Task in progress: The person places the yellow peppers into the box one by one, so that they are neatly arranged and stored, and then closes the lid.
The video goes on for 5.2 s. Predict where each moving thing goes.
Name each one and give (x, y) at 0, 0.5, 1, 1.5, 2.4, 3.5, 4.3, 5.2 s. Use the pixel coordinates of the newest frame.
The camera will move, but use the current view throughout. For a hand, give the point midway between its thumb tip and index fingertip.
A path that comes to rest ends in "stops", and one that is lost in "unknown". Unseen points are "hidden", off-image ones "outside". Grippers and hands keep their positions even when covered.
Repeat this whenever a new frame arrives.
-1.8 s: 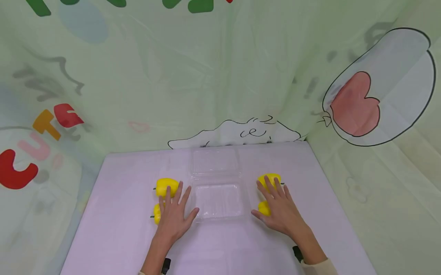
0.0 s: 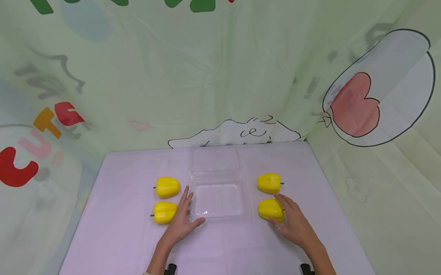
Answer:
yellow bell pepper: (270, 209) (270, 210) (270, 209) (270, 210) (271, 206) (254, 200) (244, 199) (238, 199)
right hand: (282, 207) (282, 207) (281, 208) (281, 208) (282, 205) (265, 198) (255, 198) (250, 198)

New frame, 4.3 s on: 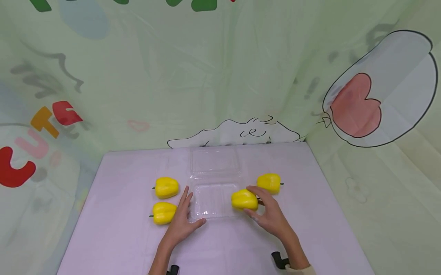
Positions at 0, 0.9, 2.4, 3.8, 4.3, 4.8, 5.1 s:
yellow bell pepper: (245, 200) (239, 200) (233, 201) (231, 205) stops
right hand: (255, 199) (250, 198) (244, 200) (242, 204) (242, 204) (242, 202) (245, 199)

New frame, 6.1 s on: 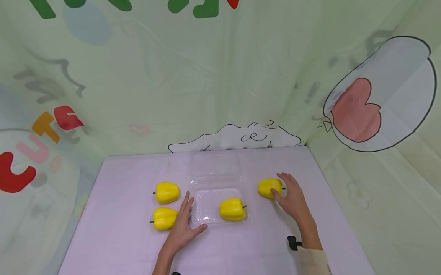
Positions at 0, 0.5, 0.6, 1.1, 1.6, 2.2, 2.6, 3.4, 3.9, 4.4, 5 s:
yellow bell pepper: (270, 189) (270, 188) (270, 188) (269, 188) (270, 188) (270, 188) (269, 188) (263, 186) (256, 185) (247, 186) (240, 185)
right hand: (284, 183) (285, 184) (284, 185) (283, 185) (283, 186) (283, 185) (283, 186) (276, 184) (269, 184) (261, 185) (254, 184)

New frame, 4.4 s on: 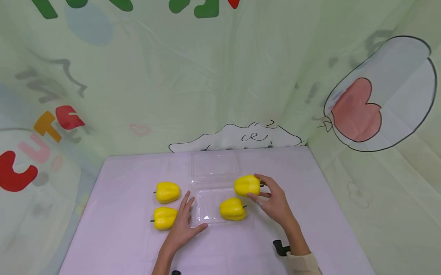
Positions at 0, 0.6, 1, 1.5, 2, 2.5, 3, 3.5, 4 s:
yellow bell pepper: (247, 186) (240, 185) (236, 185) (233, 186) stops
right hand: (261, 185) (254, 184) (249, 184) (247, 184) stops

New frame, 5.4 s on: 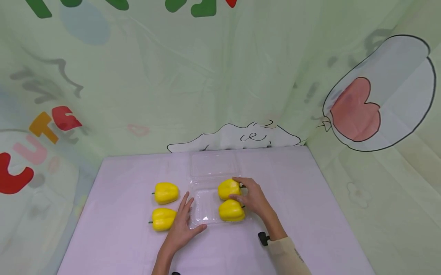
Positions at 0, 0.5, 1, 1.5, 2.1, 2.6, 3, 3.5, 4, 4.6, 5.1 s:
right hand: (241, 187) (241, 188) (241, 187) (240, 187) (240, 187) (240, 187) (239, 187) (241, 186) (242, 186) (242, 186) (252, 193)

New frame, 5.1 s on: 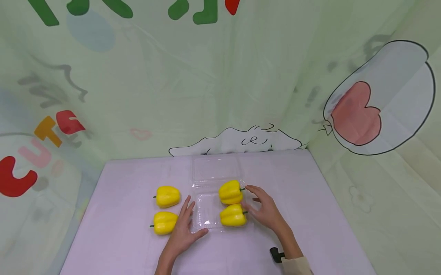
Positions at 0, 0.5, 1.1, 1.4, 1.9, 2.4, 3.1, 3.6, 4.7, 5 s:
left hand: (212, 214) (212, 214) (212, 214) (212, 214) (212, 214) (211, 212) (176, 214) (172, 218) stops
right hand: (253, 196) (252, 213) stops

